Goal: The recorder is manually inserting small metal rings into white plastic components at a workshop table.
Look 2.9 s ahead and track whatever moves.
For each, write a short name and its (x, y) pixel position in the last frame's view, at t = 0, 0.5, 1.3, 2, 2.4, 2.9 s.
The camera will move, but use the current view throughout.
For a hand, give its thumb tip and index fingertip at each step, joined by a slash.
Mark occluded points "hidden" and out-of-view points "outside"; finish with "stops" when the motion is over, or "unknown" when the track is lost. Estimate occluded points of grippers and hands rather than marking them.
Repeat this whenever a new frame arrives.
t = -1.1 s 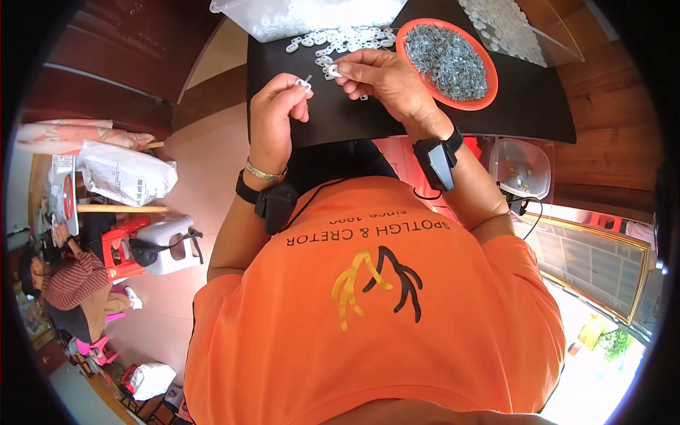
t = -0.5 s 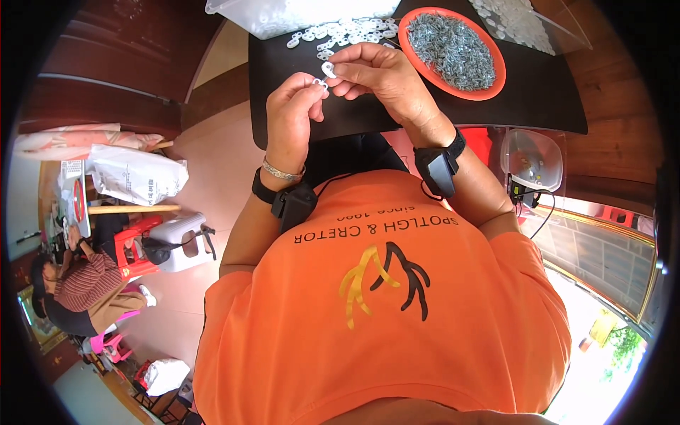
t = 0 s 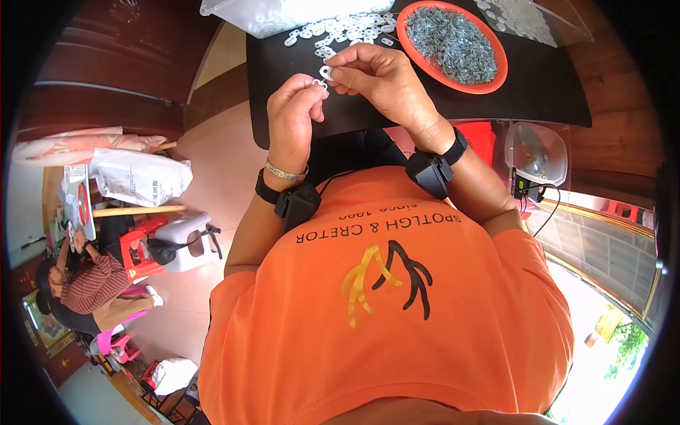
white plastic piece with metal pins: (321, 85) (325, 86) (342, 88) (346, 91) (345, 93) (345, 99)
white two-hole plastic piece: (326, 72) (330, 77) (341, 79) (344, 82) (344, 85) (344, 90)
left hand: (317, 85)/(325, 94) (321, 86)/(332, 94) (329, 83)/(345, 89) (332, 90)/(344, 98) (331, 92)/(344, 100) (331, 86)/(342, 100)
right hand: (336, 74)/(329, 68) (334, 90)/(329, 76) (339, 98)/(343, 74) (343, 103)/(346, 75) (340, 106)/(343, 81) (342, 107)/(341, 86)

